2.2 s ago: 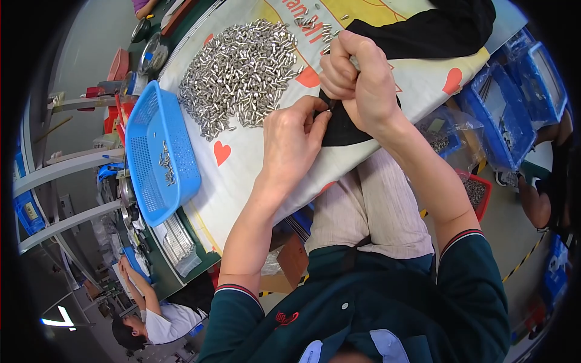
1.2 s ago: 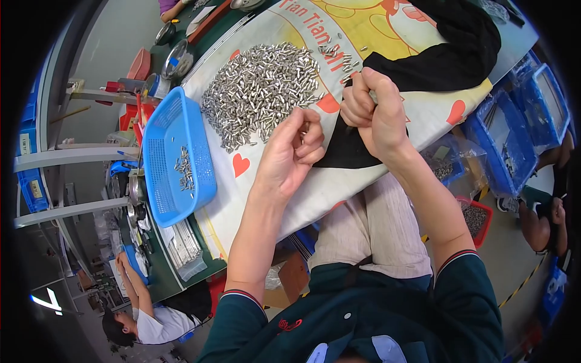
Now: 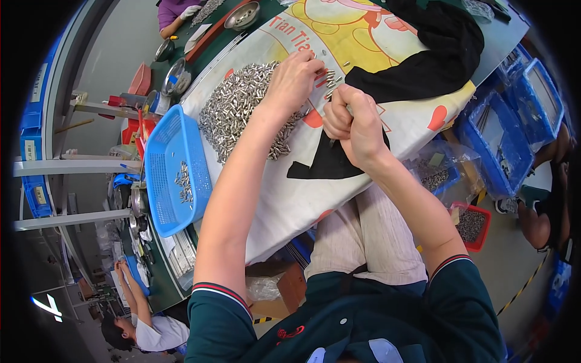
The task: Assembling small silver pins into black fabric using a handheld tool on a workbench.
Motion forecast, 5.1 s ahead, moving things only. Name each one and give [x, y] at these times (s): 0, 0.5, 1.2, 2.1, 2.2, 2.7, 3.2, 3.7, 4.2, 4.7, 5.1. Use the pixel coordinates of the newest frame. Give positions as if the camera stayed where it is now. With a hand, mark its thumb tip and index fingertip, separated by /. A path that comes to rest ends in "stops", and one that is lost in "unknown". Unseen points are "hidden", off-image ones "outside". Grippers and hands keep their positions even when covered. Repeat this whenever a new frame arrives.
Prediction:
handheld tool with metal tip: hidden [344, 124] [338, 131] [340, 131] [339, 132] [332, 134] [335, 129] [339, 124] [338, 126] [344, 129] [338, 134]
small silver pin: hidden hidden [323, 153] [324, 152] [324, 152] [324, 150] [325, 153] [314, 146] [314, 145] [325, 156] [324, 156]
left hand: [314, 74]/[317, 70] [309, 133]/[304, 131] [316, 157]/[312, 154] [318, 156]/[311, 155] unknown

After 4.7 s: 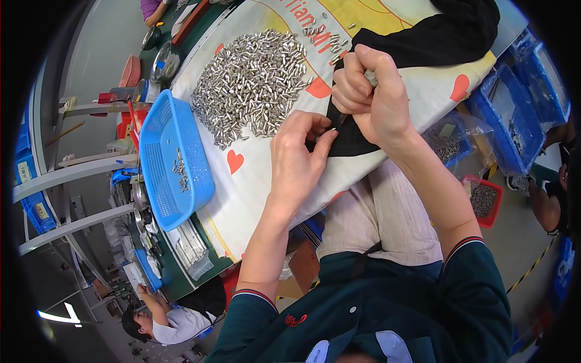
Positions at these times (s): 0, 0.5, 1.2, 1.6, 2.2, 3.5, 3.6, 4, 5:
handheld tool with metal tip: [357, 98] [351, 104] [353, 105] [344, 104] [350, 99] [349, 97] [348, 99] [347, 99] [353, 103]
left hand: [329, 134]/[323, 130] [324, 133]/[318, 132] [327, 134]/[318, 135] [329, 132]/[320, 132] [302, 119]/[303, 117] [311, 40]/[305, 36] [311, 42]/[303, 39] [326, 135]/[320, 131] [325, 133]/[320, 135]
right hand: [358, 51]/[370, 90] [347, 54]/[362, 97] [349, 57]/[366, 96] [323, 65]/[347, 105] [340, 54]/[359, 90] [340, 54]/[357, 90] [339, 54]/[358, 88] [341, 52]/[357, 91] [354, 50]/[366, 95]

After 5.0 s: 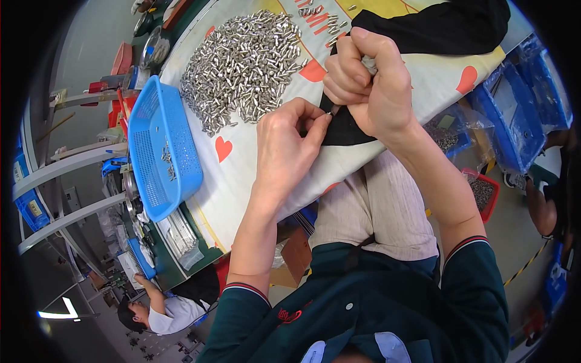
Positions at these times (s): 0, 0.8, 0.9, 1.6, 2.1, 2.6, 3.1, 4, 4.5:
small silver pin: [329, 113] [329, 113] [329, 112] [297, 92] hidden hidden hidden hidden hidden
left hand: [320, 119]/[314, 121] [323, 120]/[316, 121] [323, 119]/[316, 118] [288, 94]/[299, 80] [266, 53]/[279, 63] [288, 5]/outside [312, 10]/[316, 6] [314, 12]/[309, 8] [314, 123]/[311, 120]
right hand: [356, 29]/[367, 79] [336, 36]/[353, 85] [338, 32]/[354, 80] [343, 32]/[359, 76] [343, 35]/[363, 78] [341, 34]/[357, 78] unknown

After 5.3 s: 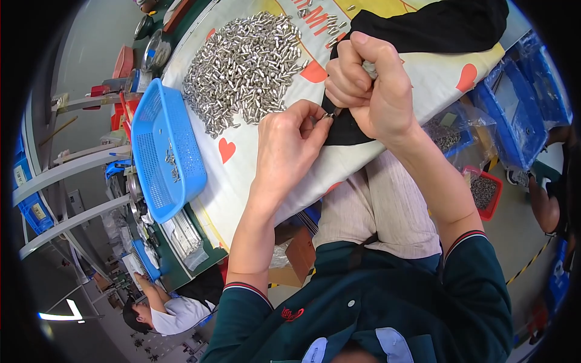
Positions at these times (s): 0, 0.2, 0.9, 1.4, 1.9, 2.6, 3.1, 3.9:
left hand: [321, 123]/[315, 122] [322, 123]/[315, 122] [322, 124]/[313, 122] [320, 128]/[311, 122] [323, 125]/[316, 122] [321, 125]/[317, 125] [319, 123]/[316, 122] [322, 116]/[321, 109]

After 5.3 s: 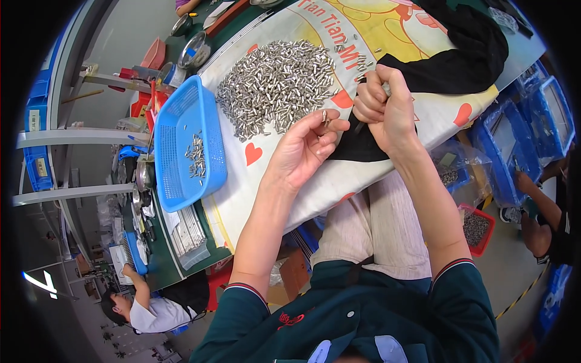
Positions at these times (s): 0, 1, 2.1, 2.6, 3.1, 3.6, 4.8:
handheld tool with metal tip: [372, 109] [371, 109] [370, 110] [368, 113] [367, 116] [365, 120] [372, 106]
small silver pin: hidden hidden [350, 133] [350, 137] [351, 136] [349, 138] [331, 119]
left hand: [316, 113]/[332, 116] [325, 40]/[326, 34] [342, 138]/[338, 136] [343, 141]/[337, 142] [343, 140]/[337, 142] [343, 141]/[338, 143] [316, 109]/[332, 114]

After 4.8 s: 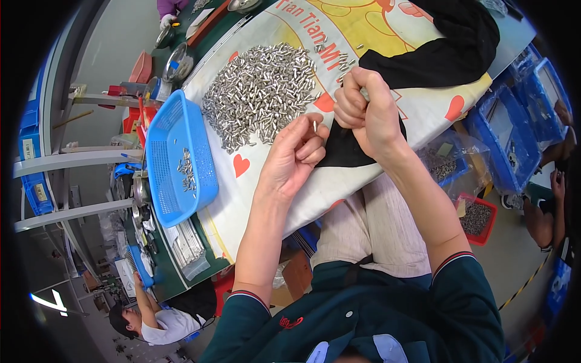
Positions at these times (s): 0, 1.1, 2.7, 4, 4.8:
handheld tool with metal tip: [355, 111] [354, 116] [356, 122] [362, 117] [370, 114]
left hand: [299, 117]/[316, 121] [312, 52]/[308, 52] [328, 150]/[323, 149] [319, 140]/[319, 142] [325, 136]/[329, 125]
right hand: [353, 73]/[363, 105] [354, 74]/[364, 107] [355, 84]/[367, 115] [376, 77]/[376, 115] [381, 80]/[382, 112]

